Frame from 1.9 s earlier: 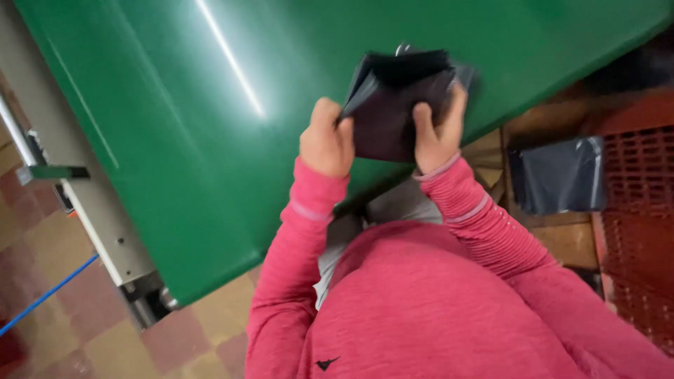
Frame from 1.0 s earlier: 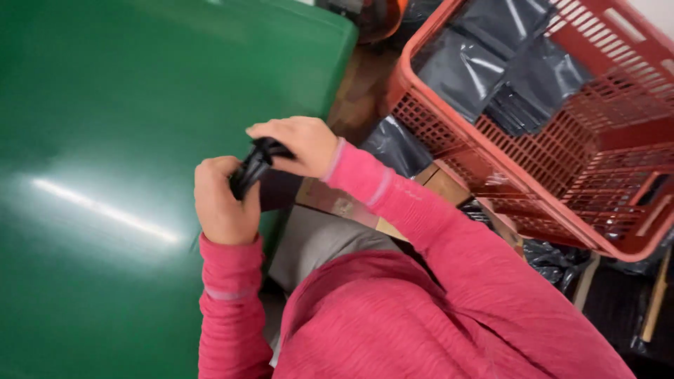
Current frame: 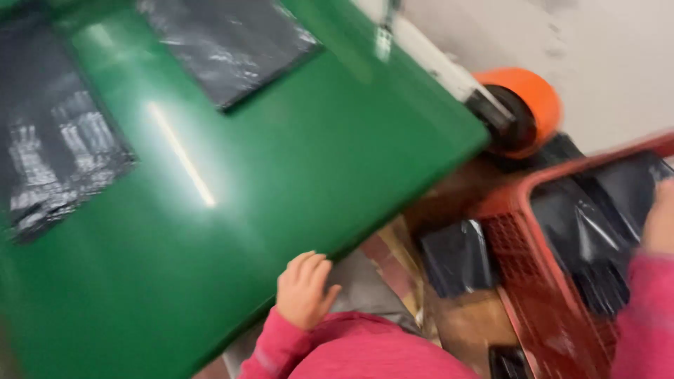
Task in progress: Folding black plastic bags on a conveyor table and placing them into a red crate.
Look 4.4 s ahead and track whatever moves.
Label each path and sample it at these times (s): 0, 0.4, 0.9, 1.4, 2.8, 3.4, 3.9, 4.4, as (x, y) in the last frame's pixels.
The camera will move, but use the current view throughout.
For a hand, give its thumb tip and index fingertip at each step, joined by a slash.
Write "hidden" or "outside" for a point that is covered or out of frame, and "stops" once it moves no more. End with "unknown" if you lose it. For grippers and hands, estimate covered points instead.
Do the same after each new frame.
folded black plastic bag bundle: (623, 195) (571, 238) (571, 238) hidden hidden hidden hidden hidden
smooth black plastic bag stack: (226, 42) (226, 42) (257, 218) (268, 162) (232, 179) (237, 176) (222, 182) (233, 204)
left hand: (335, 284)/(326, 260) (318, 286)/(304, 251) (268, 328)/(265, 315) (179, 156)/(174, 159) (208, 267)/(199, 271) (249, 213)/(230, 195) (192, 201)/(230, 187) (169, 219)/(183, 211)
right hand: (585, 209)/(629, 186) (349, 272)/(332, 228) (401, 250)/(384, 239) (267, 99)/(267, 89) (329, 185)/(334, 172) (262, 123)/(248, 88) (240, 128)/(237, 121) (308, 200)/(298, 188)

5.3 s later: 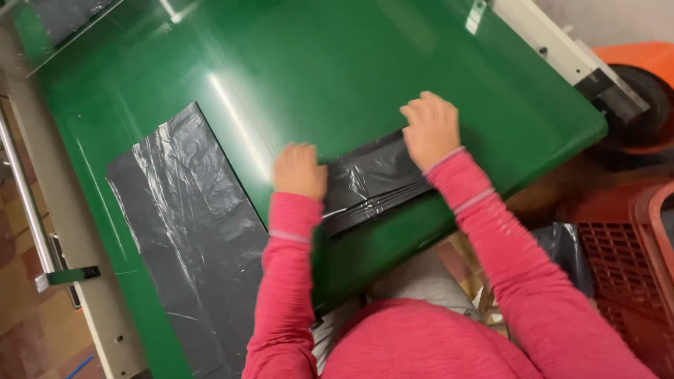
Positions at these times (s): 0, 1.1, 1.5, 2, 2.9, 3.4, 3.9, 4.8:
smooth black plastic bag stack: (374, 183) (410, 183) (381, 210) (381, 210) (381, 210) (381, 210) (381, 210) (388, 214)
wrinkled black plastic bag stack: (192, 242) (192, 242) (192, 242) (199, 280) (244, 226) (250, 229) (249, 241) (237, 302)
left hand: (332, 169)/(322, 150) (374, 180)/(367, 179) (259, 314)/(240, 288) outside/(190, 378) (144, 245)/(134, 239) (167, 233)/(158, 229) (166, 289)/(159, 272) (155, 359)/(156, 338)
right hand: (402, 130)/(401, 112) (439, 193)/(445, 195) (348, 289)/(343, 266) (273, 341)/(245, 326) (231, 177)/(229, 169) (234, 184)/(232, 172) (283, 251)/(270, 248) (403, 192)/(393, 183)

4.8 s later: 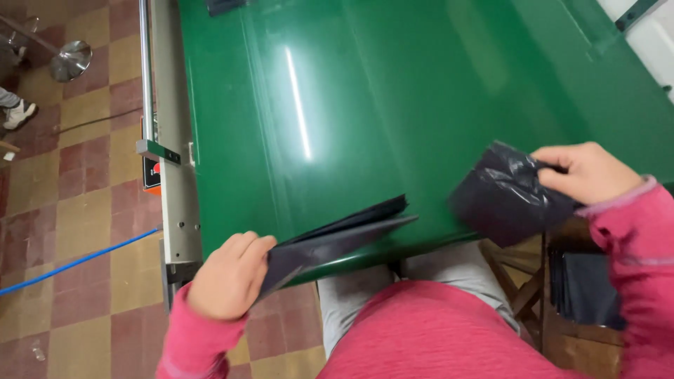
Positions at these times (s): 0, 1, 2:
smooth black plastic bag stack: (511, 196) (474, 111) (518, 171)
wrinkled black plastic bag stack: (326, 242) (297, 54) (342, 172)
left hand: (262, 261)/(270, 240) (262, 81)/(261, 67) (371, 227)/(357, 217)
right hand: (539, 176)/(525, 165) (455, 128)/(458, 125) (375, 182)/(371, 174)

